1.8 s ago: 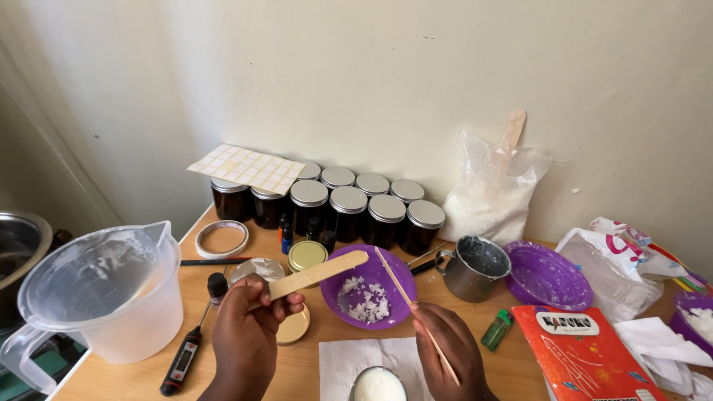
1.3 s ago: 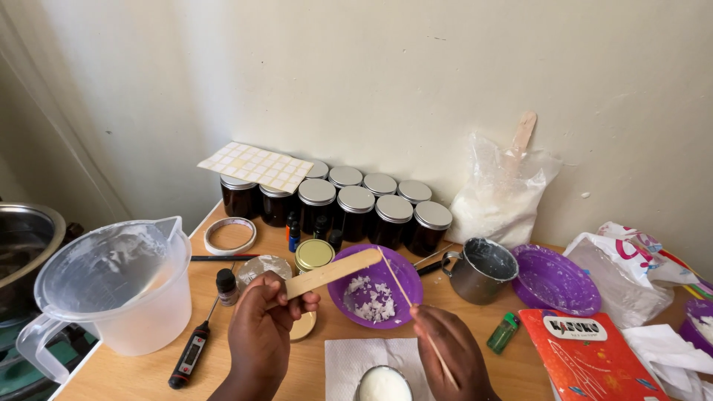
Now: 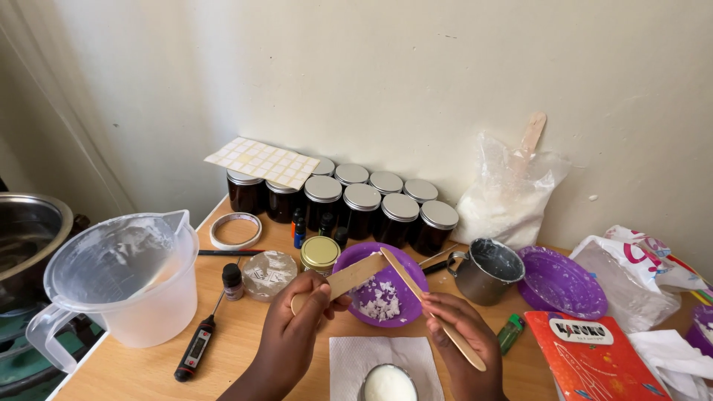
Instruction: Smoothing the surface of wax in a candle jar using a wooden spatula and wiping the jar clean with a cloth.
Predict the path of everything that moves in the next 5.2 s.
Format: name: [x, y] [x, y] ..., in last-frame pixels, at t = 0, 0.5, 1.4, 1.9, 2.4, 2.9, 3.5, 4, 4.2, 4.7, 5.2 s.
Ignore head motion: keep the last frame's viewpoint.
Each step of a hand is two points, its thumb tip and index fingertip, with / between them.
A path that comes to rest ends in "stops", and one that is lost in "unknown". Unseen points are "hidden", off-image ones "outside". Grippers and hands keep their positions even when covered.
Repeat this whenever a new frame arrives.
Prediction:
wooden spatula: [431, 307] [448, 304] [466, 318] [470, 324] [464, 321] [438, 340] [474, 321] [464, 322] [455, 327] [430, 341] [473, 324]
left hand: [326, 286]/[327, 307] [325, 287]/[323, 312] [374, 379]/[371, 345] [387, 396]/[389, 349] [387, 399]/[393, 356] [388, 395]/[395, 358] [394, 399]/[396, 354] [384, 399]/[392, 356] [386, 399]/[393, 356] [383, 400]/[392, 350] [382, 389]/[384, 339]
right hand: [430, 323]/[421, 305] [465, 307]/[450, 293] [494, 293]/[477, 286] [480, 307]/[467, 298] [482, 292]/[472, 290] [460, 304]/[450, 308] [489, 303]/[477, 297] [485, 297]/[472, 295] [480, 298]/[464, 298] [455, 309]/[445, 313] [493, 293]/[480, 285]

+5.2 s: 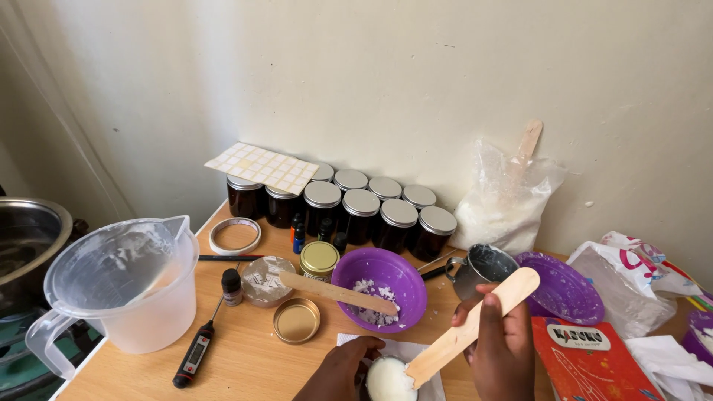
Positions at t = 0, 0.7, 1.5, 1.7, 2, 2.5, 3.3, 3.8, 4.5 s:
wooden spatula: [471, 329] [462, 329] [440, 348] [465, 332] [478, 325] [468, 325] [469, 328] [473, 327] [454, 342]
left hand: [381, 395]/[382, 344] outside/[390, 363] outside/[391, 349] [377, 398]/[380, 344] [382, 394]/[385, 352] [379, 392]/[385, 356] [383, 396]/[386, 357] [377, 392]/[386, 357] [386, 400]/[386, 358]
right hand: [491, 298]/[478, 290] [479, 300]/[472, 295] [465, 319]/[457, 316] [487, 304]/[477, 298] [494, 301]/[485, 292] [485, 296]/[476, 294] [488, 303]/[478, 297] [487, 299]/[478, 290] [471, 313]/[464, 310]

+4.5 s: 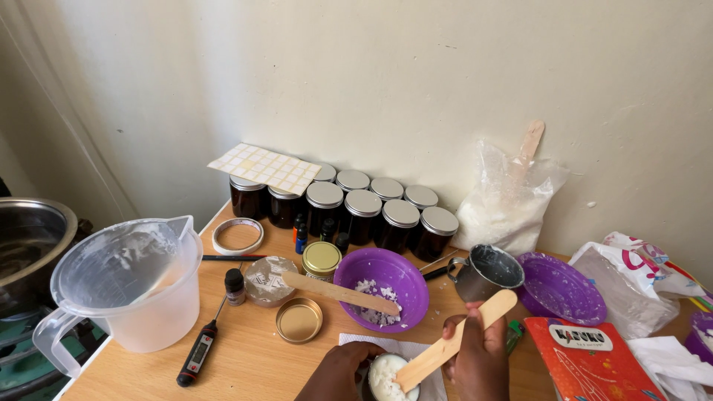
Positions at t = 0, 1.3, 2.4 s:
wooden spatula: [456, 341] [460, 330] [475, 329]
left hand: [388, 399]/[388, 357] [375, 388]/[384, 356] [383, 400]/[386, 356]
right hand: [472, 313]/[465, 309] [478, 306]/[466, 301] [486, 306]/[478, 299]

